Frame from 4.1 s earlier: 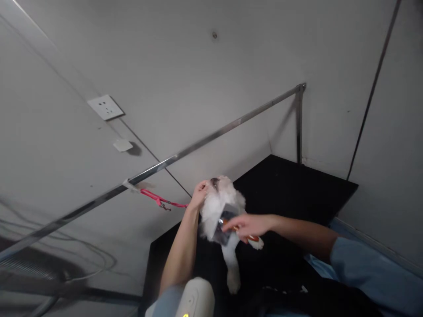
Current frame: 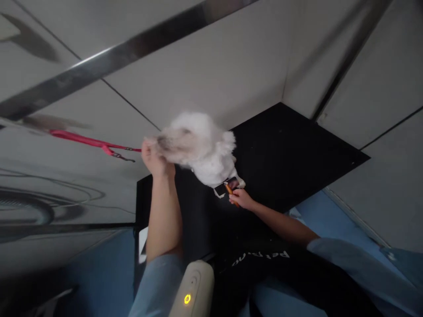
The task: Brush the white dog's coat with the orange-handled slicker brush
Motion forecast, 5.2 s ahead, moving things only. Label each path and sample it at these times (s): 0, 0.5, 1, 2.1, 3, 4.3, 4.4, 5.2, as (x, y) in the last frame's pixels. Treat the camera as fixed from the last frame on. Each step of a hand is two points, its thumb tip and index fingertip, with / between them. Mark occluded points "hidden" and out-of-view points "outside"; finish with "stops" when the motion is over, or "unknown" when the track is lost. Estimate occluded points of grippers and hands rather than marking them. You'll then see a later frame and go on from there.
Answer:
orange-handled slicker brush: (227, 187) (219, 181) (222, 212) hidden (226, 212) (220, 230) (221, 205) (231, 198)
fluffy white dog: hidden hidden hidden (231, 149) hidden (221, 146) (220, 146) (223, 142)
right hand: (223, 190)/(228, 195) (220, 195)/(223, 198) (220, 212)/(221, 215) unknown

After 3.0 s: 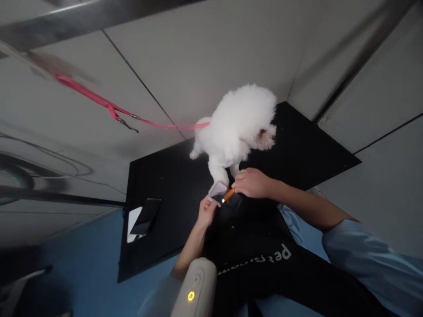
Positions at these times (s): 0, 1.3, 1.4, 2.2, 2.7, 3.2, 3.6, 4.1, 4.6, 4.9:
orange-handled slicker brush: (226, 196) (219, 213) (221, 189) (233, 184) (235, 180) (232, 188) (226, 204) (223, 194) (240, 171) (262, 184)
fluffy white dog: hidden (228, 132) (227, 132) (230, 129) (230, 126) (230, 125) (231, 128) (224, 141) (219, 140) (217, 140)
right hand: (238, 179)/(239, 182) (227, 189)/(225, 190) (228, 189)/(227, 190) (237, 188)/(242, 189) (240, 185)/(245, 187) (238, 191)/(243, 192) (236, 187)/(240, 189) (228, 193)/(227, 200) (244, 175)/(245, 178) (260, 193)/(262, 189)

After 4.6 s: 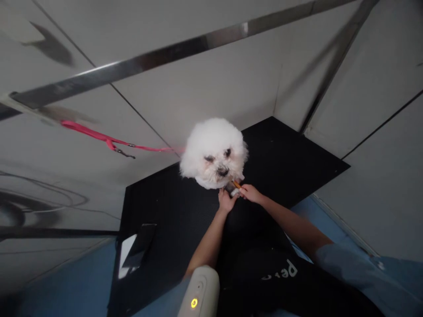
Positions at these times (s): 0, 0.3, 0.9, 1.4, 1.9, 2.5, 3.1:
orange-handled slicker brush: (235, 187) (257, 198) (225, 200) (219, 220) (217, 202) (215, 240) (215, 230)
fluffy white dog: (212, 158) (210, 158) (195, 174) (180, 194) (171, 201) stops
right hand: (239, 190)/(240, 193) (256, 208)/(258, 203) (230, 189)/(231, 186) (223, 196)/(225, 193) (215, 201)/(219, 198) (216, 218)/(220, 213) (216, 217)/(219, 211)

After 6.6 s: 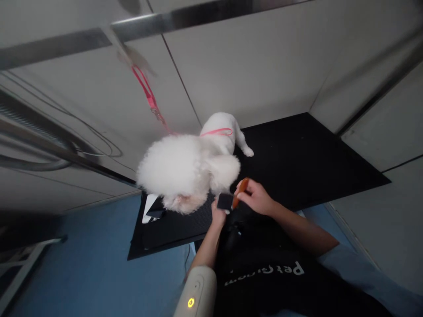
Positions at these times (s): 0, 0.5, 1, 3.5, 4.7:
orange-handled slicker brush: (234, 198) (236, 181) (233, 175) (246, 201) (250, 213)
fluffy white dog: hidden (197, 154) hidden (213, 144) (223, 148)
right hand: (238, 188)/(239, 185) (239, 172)/(240, 167) (235, 167)/(236, 164) (247, 192)/(249, 189) (248, 214)/(245, 219)

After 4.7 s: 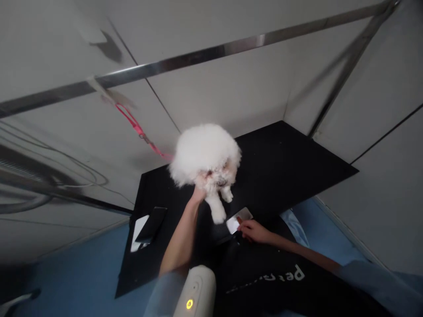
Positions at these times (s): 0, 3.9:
orange-handled slicker brush: (240, 221) (231, 192)
fluffy white dog: (206, 163) (249, 157)
left hand: (207, 174)/(211, 174) (285, 193)/(266, 181)
right hand: (237, 223)/(236, 229) (230, 201)/(227, 202)

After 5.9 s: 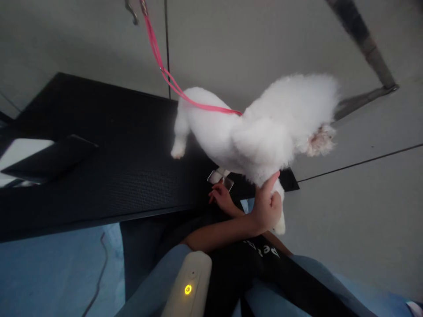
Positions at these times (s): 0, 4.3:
orange-handled slicker brush: (220, 182) (236, 196)
fluffy white dog: (251, 137) (263, 138)
left hand: (273, 192)/(279, 173) (257, 171)/(257, 170)
right hand: (211, 190)/(212, 189) (226, 207)/(222, 200)

